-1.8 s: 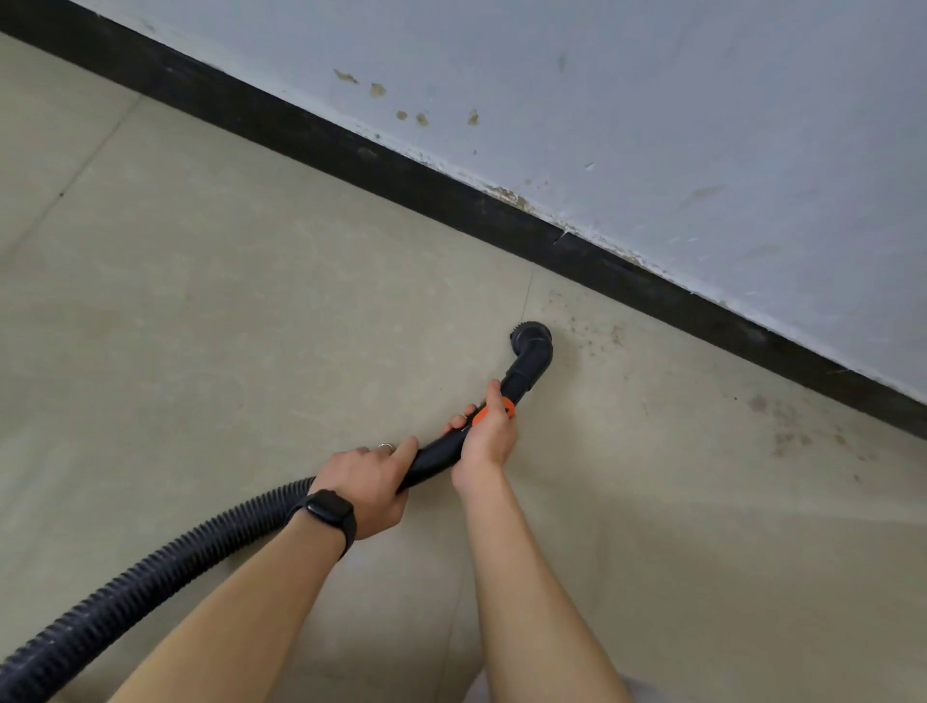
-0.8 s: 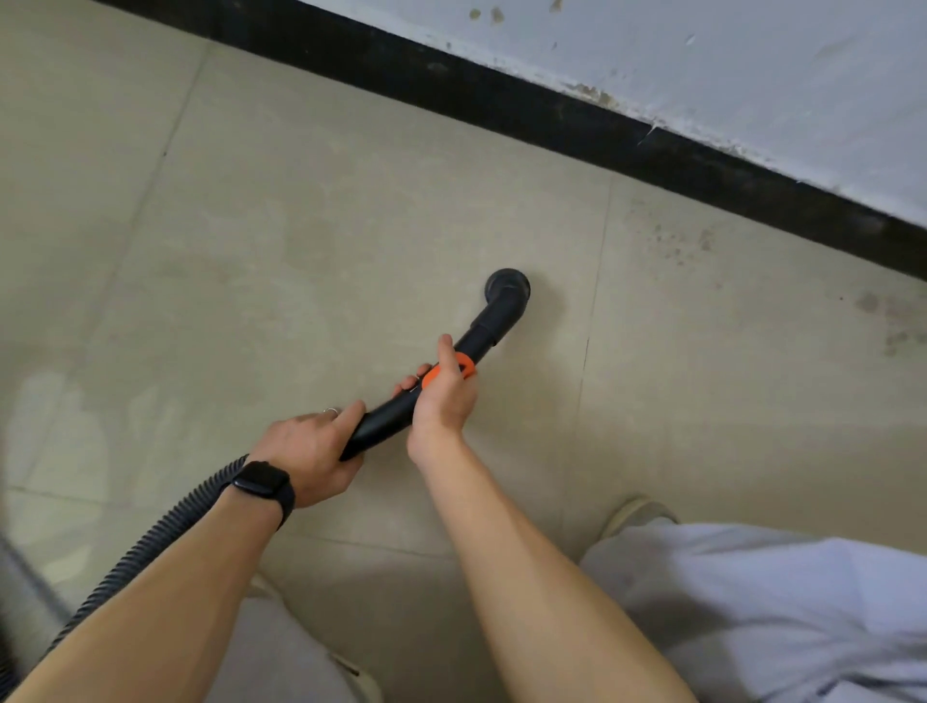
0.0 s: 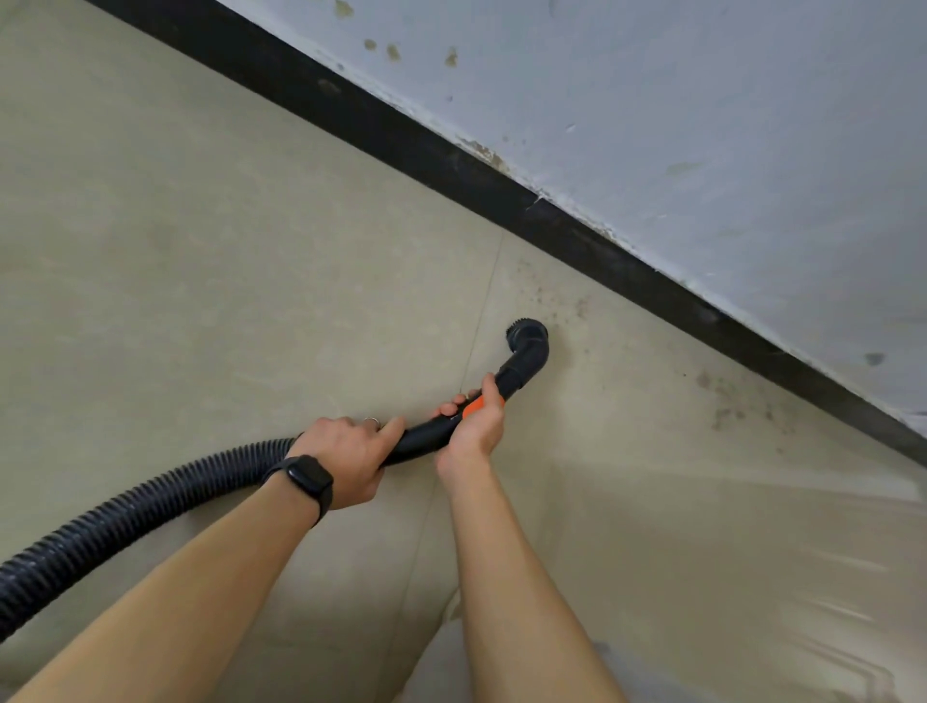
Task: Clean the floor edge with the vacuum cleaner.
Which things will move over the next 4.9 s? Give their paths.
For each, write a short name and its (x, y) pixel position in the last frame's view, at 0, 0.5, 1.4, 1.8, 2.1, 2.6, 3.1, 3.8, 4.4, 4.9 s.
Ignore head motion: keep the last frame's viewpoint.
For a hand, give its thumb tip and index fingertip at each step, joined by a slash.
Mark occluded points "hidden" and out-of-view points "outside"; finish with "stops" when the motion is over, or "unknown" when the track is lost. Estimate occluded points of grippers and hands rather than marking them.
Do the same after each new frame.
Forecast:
black vacuum hose with orange-collared handle and brush nozzle: (420, 439) (420, 396) (433, 337) (440, 326) (382, 301) (394, 345) (417, 364) (492, 487) (424, 434) (507, 480)
left hand: (388, 451)/(398, 421) (390, 410)/(394, 386) (400, 343)/(407, 324) (403, 332)/(410, 312) (347, 316)/(353, 294) (378, 377)/(371, 359) (402, 397)/(389, 379) (463, 498)/(467, 474) (402, 457)/(399, 437) (475, 495)/(481, 468)
right hand: (473, 375)/(467, 397) (473, 332)/(468, 355) (488, 284)/(479, 298) (492, 273)/(482, 293) (438, 246)/(427, 263) (421, 267)/(447, 296) (442, 315)/(459, 315) (554, 436)/(549, 448) (488, 363)/(480, 379) (566, 427)/(560, 442)

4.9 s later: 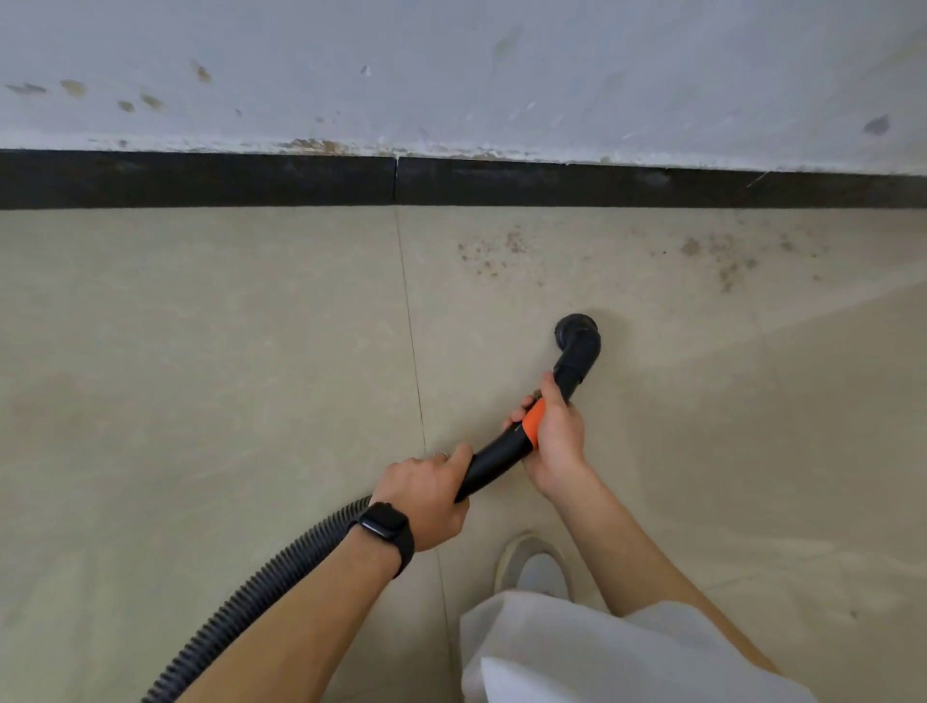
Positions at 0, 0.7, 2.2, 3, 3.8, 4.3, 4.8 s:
black vacuum hose with orange-collared handle and brush nozzle: (494, 458) (326, 448) (322, 370) (318, 401) (434, 424) (430, 393) (419, 353)
left hand: (465, 488)/(463, 458) (318, 484)/(298, 468) (306, 405)/(291, 386) (308, 438)/(292, 422) (411, 455)/(407, 426) (407, 422)/(402, 398) (398, 382)/(391, 364)
right hand: (534, 376)/(534, 394) (343, 344)/(354, 361) (330, 277)/(337, 293) (328, 301)/(337, 321) (469, 339)/(469, 353) (464, 311)/(462, 326) (450, 272)/(449, 291)

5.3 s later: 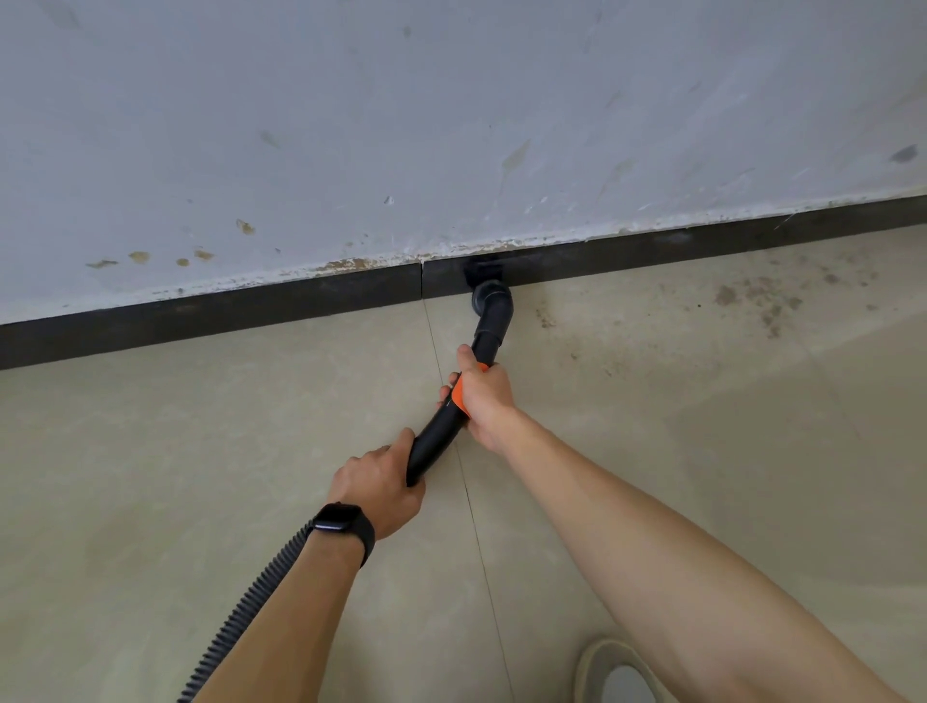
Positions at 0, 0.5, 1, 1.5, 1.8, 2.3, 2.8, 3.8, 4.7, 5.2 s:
black vacuum hose with orange-collared handle and brush nozzle: (433, 438) (362, 474) (467, 532) (513, 522) (509, 503) (500, 473) (495, 439) (446, 490) (539, 534) (549, 497)
left hand: (419, 471)/(410, 453) (368, 510)/(346, 501) (445, 563)/(437, 544) (487, 553)/(484, 525) (485, 535)/(481, 508) (473, 506)/(471, 481) (469, 472)/(468, 450) (428, 523)/(421, 505) (511, 569)/(510, 552) (523, 533)/(520, 507)
right hand: (457, 351)/(459, 369) (372, 365)/(389, 385) (506, 442)/(510, 459) (543, 435)/(545, 448) (534, 417)/(537, 431) (525, 395)/(528, 409) (518, 364)/(521, 378) (479, 395)/(485, 417) (568, 448)/(575, 455) (568, 416)/(575, 423)

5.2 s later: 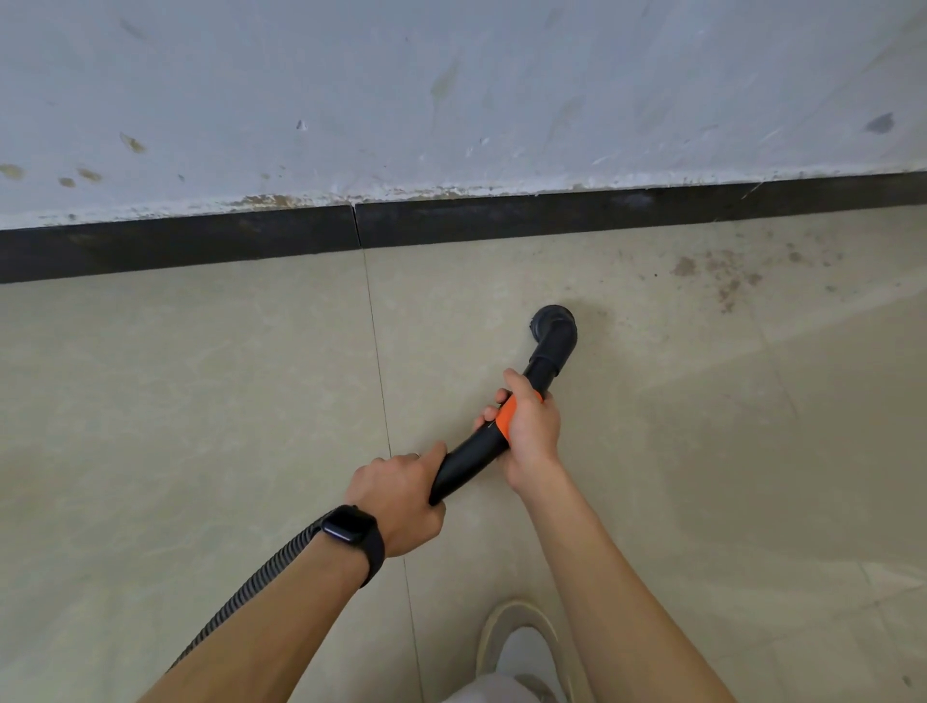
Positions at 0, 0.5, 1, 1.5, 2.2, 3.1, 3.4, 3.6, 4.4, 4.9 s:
black vacuum hose with orange-collared handle and brush nozzle: (469, 458) (458, 407) (449, 369) (375, 383) (496, 468) (470, 415) (475, 386) (481, 367) (339, 374) (453, 445)
left hand: (438, 492)/(439, 467) (428, 441)/(427, 416) (421, 402)/(419, 382) (346, 419)/(345, 401) (454, 482)/(464, 460) (433, 434)/(439, 412) (438, 407)/(444, 383) (443, 391)/(447, 368) (314, 402)/(310, 380) (414, 462)/(427, 441)
right hand: (497, 377)/(505, 385) (482, 335)/(491, 342) (468, 294)/(475, 303) (413, 300)/(414, 314) (555, 407)/(555, 419) (507, 345)/(512, 357) (507, 319)/(512, 331) (507, 300)/(510, 313) (378, 294)/(384, 311) (516, 376)/(515, 393)

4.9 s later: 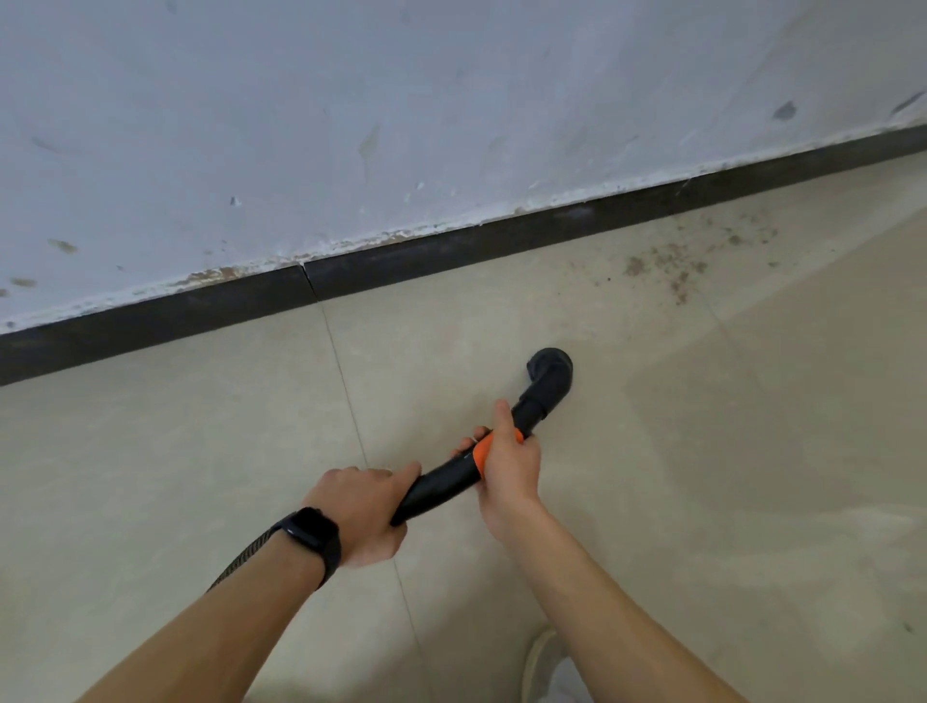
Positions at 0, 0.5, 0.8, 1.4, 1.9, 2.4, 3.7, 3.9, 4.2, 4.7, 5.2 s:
black vacuum hose with orange-collared handle and brush nozzle: (440, 486) (545, 472) (588, 450) (550, 445) (517, 451) (505, 448) (511, 388) (510, 371) (493, 371) (387, 408) (495, 480)
left hand: (404, 512)/(414, 487) (500, 489)/(513, 465) (546, 471)/(554, 444) (516, 466)/(521, 439) (482, 472)/(487, 445) (472, 471)/(475, 441) (477, 414)/(477, 388) (475, 400)/(476, 376) (461, 399)/(462, 378) (367, 440)/(365, 423) (462, 506)/(466, 484)
right hand: (492, 406)/(494, 421) (593, 407)/(590, 423) (624, 386)/(626, 401) (586, 379)/(590, 392) (550, 380)/(555, 392) (533, 375)/(537, 386) (529, 318)/(532, 334) (525, 304)/(529, 318) (509, 304)/(513, 318) (419, 324)/(423, 340) (543, 404)/(541, 417)

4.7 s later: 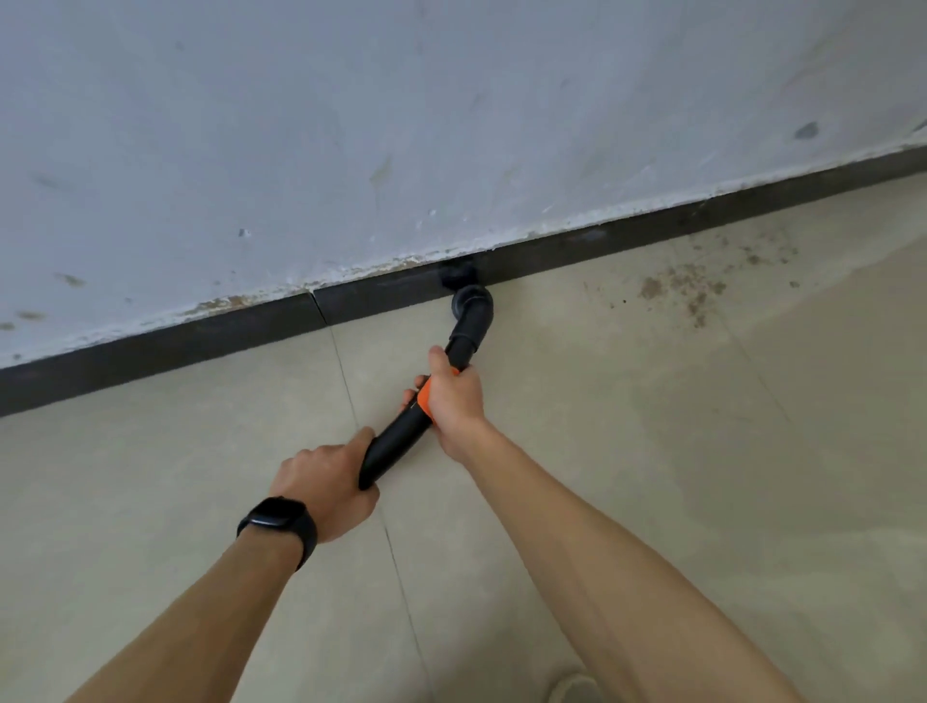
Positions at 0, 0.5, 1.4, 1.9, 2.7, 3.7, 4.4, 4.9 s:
black vacuum hose with orange-collared handle and brush nozzle: (394, 441) (506, 519) (545, 459) (548, 418) (524, 395) (503, 502) (503, 446) (500, 419)
left hand: (373, 476)/(371, 457) (472, 548)/(476, 523) (513, 487)/(516, 464) (520, 446)/(518, 428) (496, 425)/(494, 407) (468, 535)/(472, 507) (465, 478)/(470, 455) (468, 452)/(470, 430)
right hand: (428, 352)/(432, 368) (556, 437)/(554, 451) (581, 383)/(581, 395) (573, 346)/(572, 361) (540, 323)/(544, 338) (539, 422)/(539, 433) (526, 368)/(528, 381) (519, 343)/(520, 355)

